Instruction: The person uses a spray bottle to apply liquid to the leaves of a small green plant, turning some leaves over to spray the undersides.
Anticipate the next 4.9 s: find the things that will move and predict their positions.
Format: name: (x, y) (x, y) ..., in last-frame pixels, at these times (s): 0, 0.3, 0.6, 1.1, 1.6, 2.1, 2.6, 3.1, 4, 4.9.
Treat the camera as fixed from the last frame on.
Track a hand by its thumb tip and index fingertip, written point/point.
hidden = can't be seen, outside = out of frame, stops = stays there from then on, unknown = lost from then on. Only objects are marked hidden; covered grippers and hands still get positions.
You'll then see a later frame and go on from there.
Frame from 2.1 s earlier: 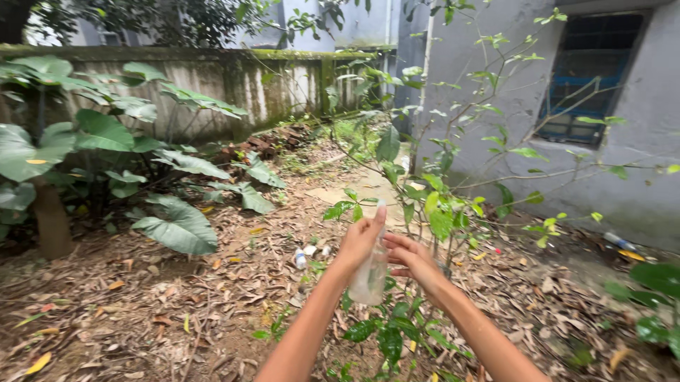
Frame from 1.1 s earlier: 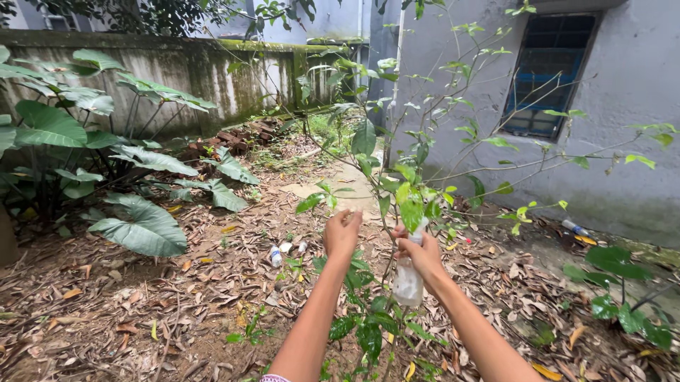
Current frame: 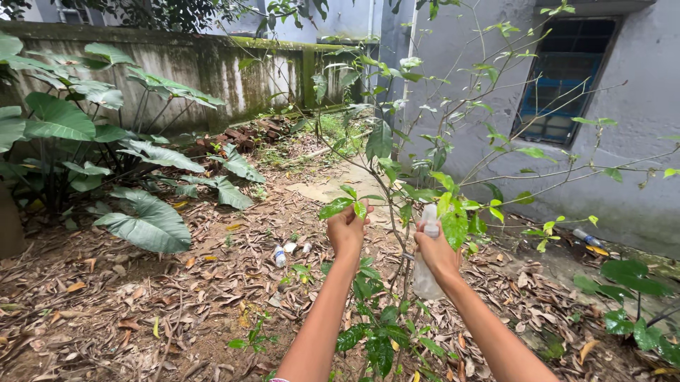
clear plastic spray bottle: (428, 263) (433, 266) (440, 275) (494, 294) (516, 314) (524, 324) (543, 322) (588, 310) (578, 200) (592, 211)
small green shrub with thin branches: (404, 207) (406, 207) (409, 209) (423, 216) (423, 216) (430, 222) (426, 218) (435, 214) (428, 193) (438, 192)
left hand: (364, 208)/(365, 204) (365, 206)/(366, 205) (369, 206)/(365, 204) (379, 220)/(365, 215) (388, 234)/(391, 240) (403, 244)/(408, 249) (433, 248)/(434, 248) (494, 246)/(490, 239) (447, 174)/(445, 163) (460, 192)/(465, 192)
right hand: (416, 233)/(419, 226) (426, 233)/(425, 232) (429, 245)/(428, 243) (479, 265)/(479, 259) (499, 283)/(503, 281) (514, 294)/(514, 286) (533, 289)/(530, 275) (613, 249)/(570, 278) (593, 119)/(546, 169) (605, 128)/(556, 176)

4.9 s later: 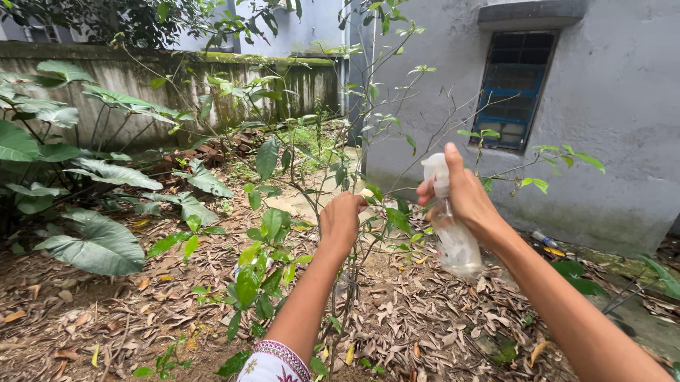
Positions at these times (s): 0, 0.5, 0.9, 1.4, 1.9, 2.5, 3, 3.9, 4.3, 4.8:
clear plastic spray bottle: (453, 225) (474, 247) (480, 253) (522, 252) (443, 210) (373, 192) (347, 194) (364, 203) (381, 213) (381, 210)
left hand: (358, 207)/(363, 206) (356, 202)/(359, 200) (355, 199)/(357, 198) (356, 200)/(356, 176) (323, 140)/(320, 117) (270, 173)/(262, 164) (308, 199)/(304, 195) (313, 204)/(315, 192) (311, 202)/(312, 193) (308, 202)/(309, 197)
right hand: (454, 145)/(426, 190) (465, 176)/(445, 223) (474, 181)/(452, 227) (537, 182)/(498, 214) (441, 135)/(417, 177) (352, 121)/(346, 163) (301, 144)/(326, 187) (320, 151)/(348, 194) (340, 159)/(366, 204) (336, 162)/(363, 205)

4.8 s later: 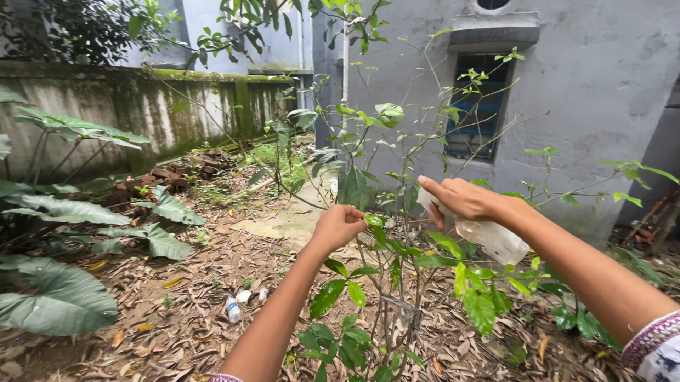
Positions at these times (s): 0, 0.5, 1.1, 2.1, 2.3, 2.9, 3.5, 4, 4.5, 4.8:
clear plastic spray bottle: (481, 228) (452, 222) (440, 218) (391, 182) (397, 186) (424, 218) (437, 222) (436, 206) (432, 210) (435, 216)
small green shrub with thin branches: (395, 233) (397, 229) (405, 225) (405, 225) (405, 225) (404, 227) (411, 215) (417, 221) (402, 220) (399, 219)
left hand: (365, 226)/(359, 220) (359, 229)/(354, 222) (357, 199)/(345, 196) (400, 195)/(383, 193) (401, 205)/(385, 195) (370, 211)/(365, 210) (388, 206)/(382, 197) (393, 203)/(387, 198) (381, 211)/(373, 198) (375, 210)/(369, 199)
right hand: (422, 181)/(450, 224) (402, 184)/(429, 221) (394, 165)/(412, 208) (368, 177)/(378, 144) (374, 179)/(375, 143) (398, 195)/(395, 185) (412, 167)/(416, 204) (418, 145)/(412, 182) (412, 149)/(409, 184) (407, 156)/(403, 193)

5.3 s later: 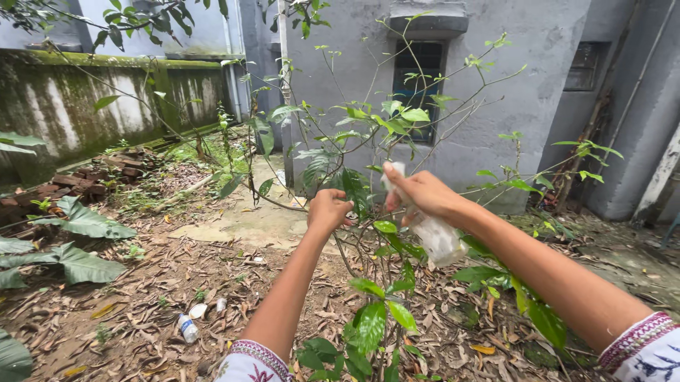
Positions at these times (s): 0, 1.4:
clear plastic spray bottle: (428, 224) (636, 258)
small green shrub with thin branches: (367, 214) (390, 249)
left hand: (352, 205)/(343, 195) (377, 206)/(358, 186)
right hand: (390, 165)/(392, 205) (676, 170)/(633, 184)

